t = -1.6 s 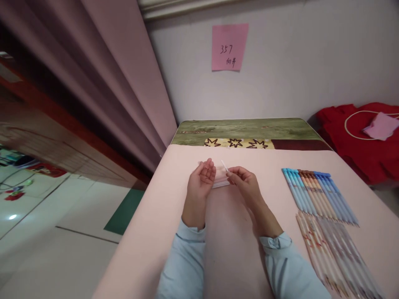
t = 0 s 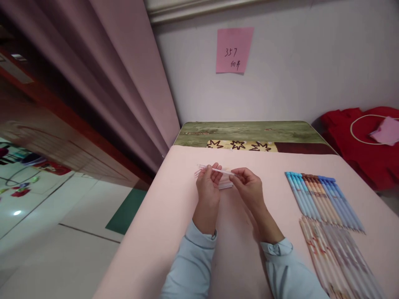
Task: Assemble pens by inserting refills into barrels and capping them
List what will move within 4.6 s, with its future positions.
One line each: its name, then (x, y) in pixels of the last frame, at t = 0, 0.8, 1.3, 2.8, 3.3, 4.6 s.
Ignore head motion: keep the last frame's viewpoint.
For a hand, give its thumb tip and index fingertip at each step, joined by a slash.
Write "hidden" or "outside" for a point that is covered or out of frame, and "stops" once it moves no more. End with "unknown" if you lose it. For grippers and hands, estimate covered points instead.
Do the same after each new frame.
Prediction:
pink patterned pen barrel: (206, 168) (208, 167) (209, 166) (306, 209) (298, 233) (298, 233)
white refill with pen tip section: (225, 172) (224, 174) (227, 175) (325, 264) (310, 267) (310, 267)
left hand: (211, 166)/(210, 167) (212, 165)/(210, 167) (214, 165)/(212, 167) (350, 229)/(329, 220) (315, 233)/(303, 210) (190, 172)/(192, 170)
right hand: (230, 176)/(232, 174) (230, 174)/(230, 180) (233, 172)/(230, 183) (200, 192)/(205, 196) (191, 203)/(197, 206) (235, 175)/(232, 175)

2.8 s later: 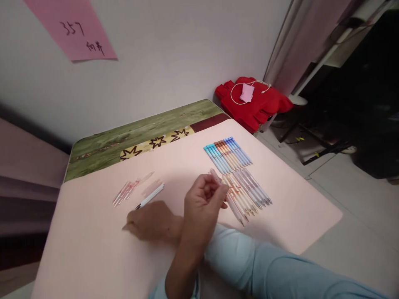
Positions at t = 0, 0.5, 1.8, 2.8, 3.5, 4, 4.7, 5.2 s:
pink patterned pen barrel: (216, 179) (226, 194) stops
pink patterned pen barrel: hidden hidden hidden hidden hidden (124, 203) (92, 206) (91, 209)
white pen refill: hidden hidden hidden hidden hidden (145, 208) (145, 208) (142, 196)
left hand: (227, 185)/(219, 185) (227, 193)/(218, 179) (100, 214)/(104, 208) (116, 205)/(118, 195) (126, 213)/(128, 209) (128, 213)/(129, 212) (93, 206)/(94, 202) (81, 206)/(86, 210)
right hand: (119, 232)/(133, 229) (112, 254)/(127, 247) (156, 185)/(157, 185) (155, 199)/(153, 200) (155, 208)/(156, 208) (156, 210)/(156, 208) (155, 209)/(158, 209) (149, 197)/(153, 199)

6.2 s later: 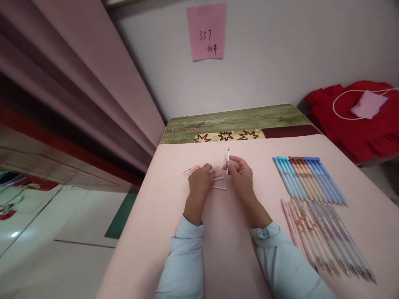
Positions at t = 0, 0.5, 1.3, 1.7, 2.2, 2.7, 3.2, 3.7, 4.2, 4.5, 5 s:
pink patterned pen barrel: (191, 163) (194, 165) (182, 166) (189, 169) (198, 173) (208, 177) (192, 168) (181, 162) (181, 160) (181, 160) (196, 158)
white pen refill: (228, 161) (220, 165) (207, 173) (207, 173) (215, 175) (216, 166) (216, 159) (204, 171) (203, 170) (203, 171) (209, 165)
translucent pen tip section: hidden (199, 159) (187, 162) (193, 163) (214, 165) (217, 167) (220, 169) (217, 178) (216, 178) (215, 179) (218, 171)
left hand: (213, 173)/(212, 171) (202, 161)/(199, 165) (192, 160)/(189, 167) (196, 162)/(193, 166) (215, 163)/(212, 172) (219, 168)/(213, 178) (193, 160)/(195, 163) (178, 159)/(178, 159) (178, 154)/(178, 158) (179, 154)/(178, 158) (198, 155)/(198, 158)
right hand: (227, 163)/(229, 159) (220, 168)/(220, 168) (212, 178)/(211, 180) (211, 178)/(212, 169) (222, 168)/(218, 158) (219, 175)/(213, 164) (218, 171)/(218, 169) (213, 180)/(212, 180) (214, 180)/(213, 180) (213, 181)/(212, 181) (215, 173)/(220, 170)

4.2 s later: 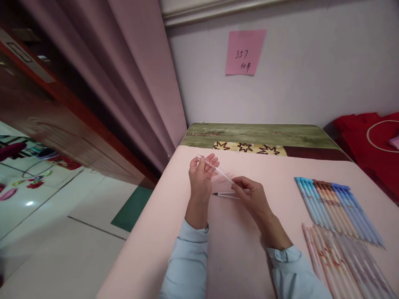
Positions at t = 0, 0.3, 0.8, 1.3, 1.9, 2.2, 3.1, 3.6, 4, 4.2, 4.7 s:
pink patterned pen barrel: (204, 160) (205, 161) (218, 162) (220, 162) (217, 160) (216, 161) (219, 161) (215, 156) (305, 195) (305, 204) (306, 223)
white pen refill: (223, 174) (223, 175) (230, 170) (233, 172) (230, 170) (229, 171) (231, 171) (226, 167) (332, 232) (328, 238) (321, 252)
translucent pen tip section: (236, 184) (235, 185) (238, 178) (240, 178) (238, 177) (239, 177) (236, 177) (231, 172) (346, 251) (341, 257) (329, 269)
left hand: (203, 155)/(202, 158) (204, 155)/(202, 158) (222, 159)/(220, 161) (227, 160)/(221, 162) (225, 159)/(219, 162) (225, 159)/(220, 162) (226, 160)/(222, 162) (228, 156)/(224, 158) (359, 218)/(319, 174) (389, 262)/(357, 217) (377, 256)/(345, 227)
right hand: (233, 186)/(231, 186) (232, 187)/(230, 187) (236, 179)/(240, 177) (243, 172)/(237, 180) (237, 176)/(237, 179) (236, 177)/(237, 177) (240, 175)/(237, 184) (241, 169)/(234, 180) unknown

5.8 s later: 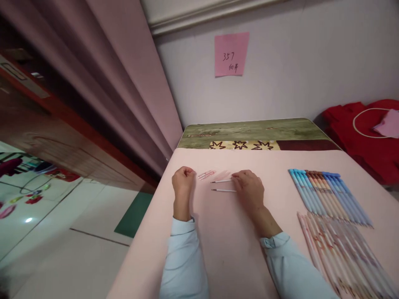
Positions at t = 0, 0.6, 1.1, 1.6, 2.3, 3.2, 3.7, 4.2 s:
white pen refill: (222, 181) (222, 178) (240, 158) (245, 158) (246, 157) (221, 173) (225, 171) (233, 170)
translucent pen tip section: hidden hidden hidden hidden (235, 171) (207, 161) (214, 158) (230, 163)
left hand: (193, 173)/(193, 174) (206, 170)/(207, 171) (225, 178)/(226, 175) (227, 176)/(228, 175) (232, 173)/(232, 173) (205, 158)/(205, 159) (218, 159)/(215, 159) (236, 166)/(232, 169)
right hand: (235, 177)/(233, 177) (236, 179)/(233, 181) (247, 169)/(244, 166) (249, 166)/(246, 166) (246, 167)/(245, 169) (229, 182)/(230, 186) (230, 178)/(230, 174) (240, 168)/(237, 172)

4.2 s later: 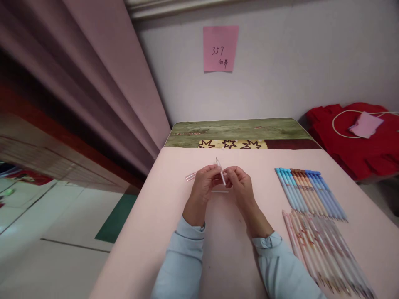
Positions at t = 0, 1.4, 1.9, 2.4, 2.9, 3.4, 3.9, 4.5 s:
white pen refill: (221, 173) (231, 158) (231, 159) (217, 166) (216, 168) (215, 168) (217, 169) (220, 167)
translucent pen tip section: (218, 164) (231, 169) (231, 169) (226, 171) (226, 172) (226, 172) (227, 174) (229, 172)
pink patterned pen barrel: hidden (198, 174) (197, 173) (198, 163) (199, 166) (198, 162) (202, 160) (204, 159)
left hand: (224, 168)/(221, 171) (194, 181)/(195, 181) (192, 183)/(194, 181) (194, 165)/(195, 162) (196, 165)/(197, 163) (199, 156)/(198, 160) (206, 156)/(205, 161) (211, 158)/(209, 162)

